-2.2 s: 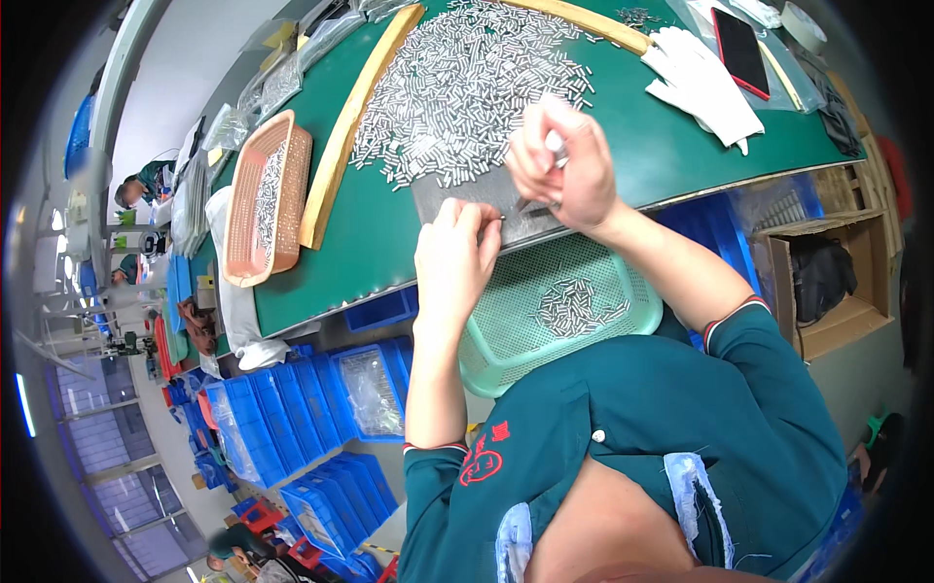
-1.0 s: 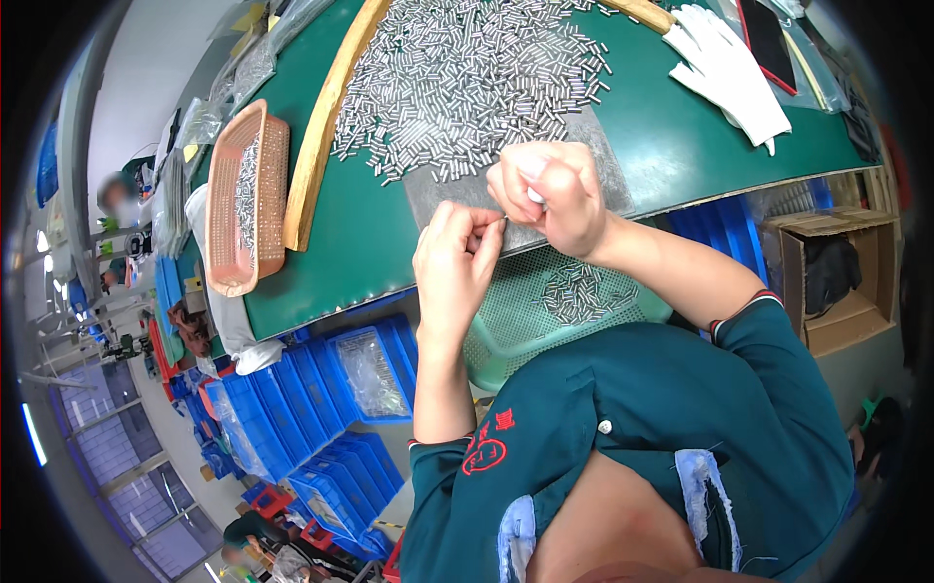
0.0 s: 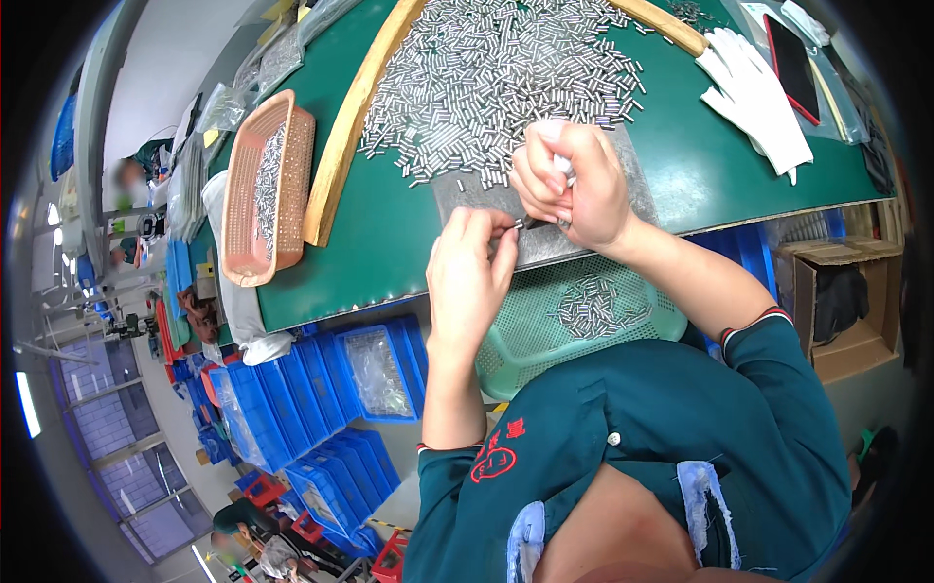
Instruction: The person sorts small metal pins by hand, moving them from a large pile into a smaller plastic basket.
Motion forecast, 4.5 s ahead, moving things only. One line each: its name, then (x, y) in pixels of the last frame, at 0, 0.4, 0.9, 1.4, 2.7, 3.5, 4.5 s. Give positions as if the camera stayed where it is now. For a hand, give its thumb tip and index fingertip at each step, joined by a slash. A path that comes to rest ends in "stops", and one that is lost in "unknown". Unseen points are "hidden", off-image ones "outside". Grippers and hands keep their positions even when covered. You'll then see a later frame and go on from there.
small knife with white handle: (559, 182) (564, 182) (569, 182) (545, 200) (554, 188) (578, 185) (575, 182)
small metal pin: (518, 224) (518, 226) (520, 226) (517, 225) (521, 223) (521, 224) (555, 275)
left hand: (510, 235)/(503, 227) (510, 238)/(503, 233) (509, 238)/(504, 232) (510, 234)/(502, 232) (512, 232)/(508, 223) (516, 236)/(507, 231) (541, 266)/(535, 257)

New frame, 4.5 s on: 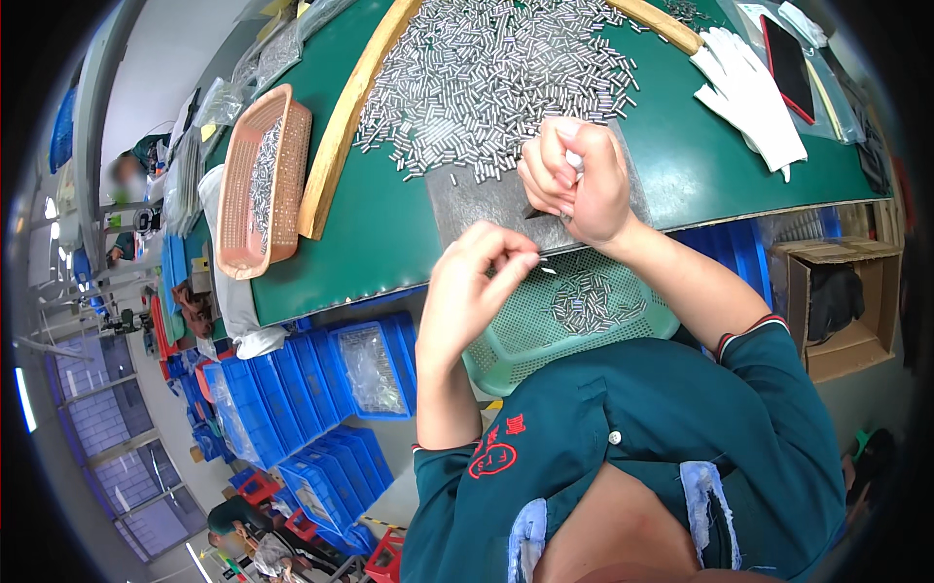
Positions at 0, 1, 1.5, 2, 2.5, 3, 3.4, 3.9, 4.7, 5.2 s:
small knife with white handle: (566, 175) (568, 176) (571, 176) (577, 175) (546, 197) (567, 172) (526, 190) (543, 184) (569, 175) (571, 172)
small metal pin: hidden (501, 200) (518, 217) (519, 218) (514, 218) (511, 214) (512, 216) (514, 222) (517, 218) hidden
left hand: (534, 260)/(527, 252) (494, 211)/(487, 208) (513, 230)/(505, 220) (511, 230)/(505, 224) (509, 225)/(501, 220) (504, 223)/(496, 218) (507, 223)/(500, 219) (511, 223)/(509, 216) (509, 228)/(503, 223) (513, 250)/(510, 240)
right hand: (566, 119)/(573, 175) (566, 120)/(574, 178) (567, 119)/(572, 178) (577, 118)/(582, 177) (540, 151)/(549, 200) (561, 116)/(569, 172) (517, 143)/(534, 193) unknown

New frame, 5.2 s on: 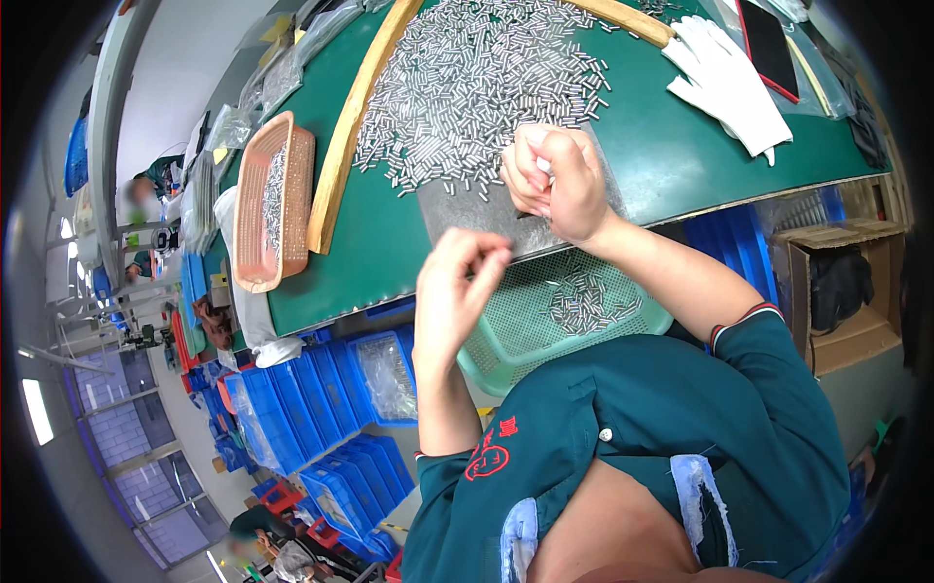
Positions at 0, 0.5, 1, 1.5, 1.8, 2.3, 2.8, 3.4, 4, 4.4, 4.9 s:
small knife with white handle: (541, 178) (539, 180) (544, 180) (539, 182) (542, 177) (540, 179) (538, 181) (540, 176) (543, 177) (534, 182) (521, 188)
small metal pin: hidden (489, 203) (510, 222) (508, 220) (510, 221) (510, 220) (511, 222) hidden hidden hidden hidden
left hand: (503, 255)/(499, 246) (482, 210)/(477, 203) (502, 233)/(495, 228) (503, 230)/(495, 220) (501, 228)/(500, 219) (503, 231)/(494, 225) (503, 231)/(495, 226) (481, 207)/(477, 195) (500, 224)/(491, 217) stops

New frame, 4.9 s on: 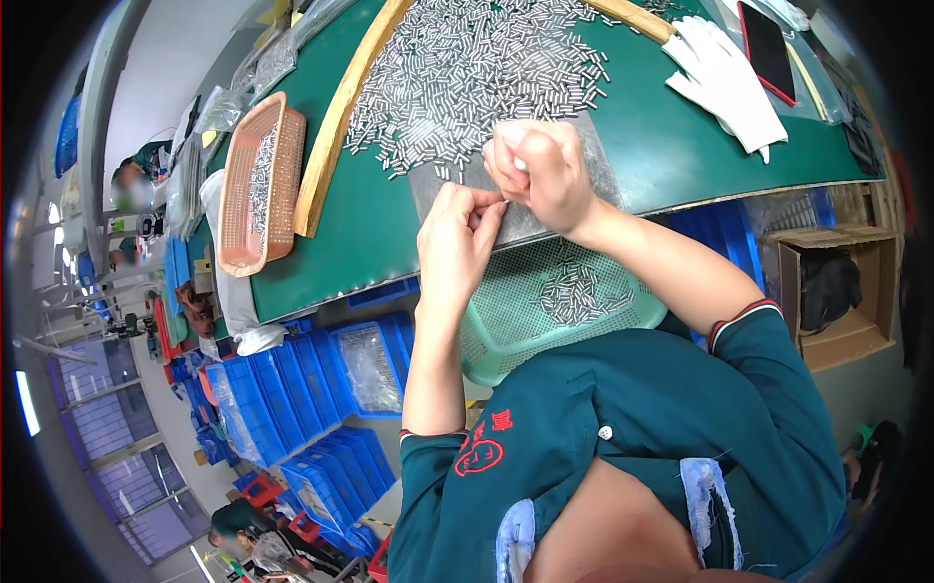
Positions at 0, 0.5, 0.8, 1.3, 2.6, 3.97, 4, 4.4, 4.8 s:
green plastic mesh basket: (558, 303) (558, 303) (558, 303) (558, 303) (558, 303) (548, 268) (550, 271) (556, 278) (549, 288)
small knife with white handle: (521, 171) (549, 153) (507, 174) (554, 149) (550, 150) (659, 210) (660, 214) (687, 248) (682, 246)
left hand: (500, 209)/(491, 205) (495, 206)/(487, 200) (498, 207)/(489, 201) (503, 212)/(501, 203) (518, 236)/(509, 232) (476, 307)/(463, 279) (476, 307)/(463, 279) (477, 300)/(467, 273) (465, 317)/(455, 289)
right hand: (515, 132)/(528, 178) (547, 99)/(554, 152) (496, 134)/(519, 181) (555, 96)/(561, 146) (548, 102)/(557, 153) (654, 212)/(648, 222) (654, 215)/(648, 224) (661, 234)/(652, 242) (650, 235)/(659, 255)

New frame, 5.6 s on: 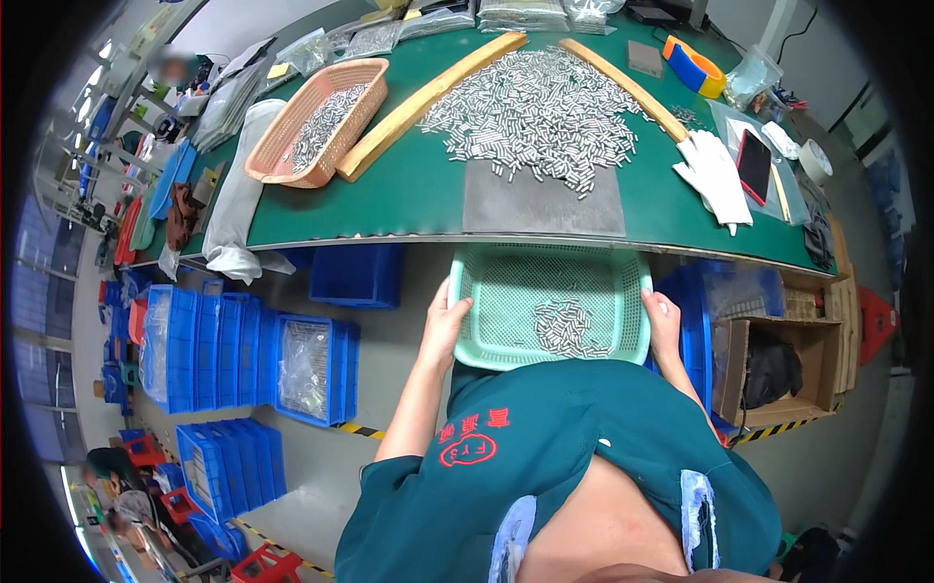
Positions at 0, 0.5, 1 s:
green plastic mesh basket: (550, 305) (469, 319) (263, 329)
small knife with white handle: (663, 306) (582, 284) (542, 282)
left hand: (471, 300)/(465, 272) (391, 343)/(397, 336) (204, 426)/(207, 411)
right hand: (644, 290)/(644, 311) (555, 284)/(564, 298) (518, 291)/(524, 301)

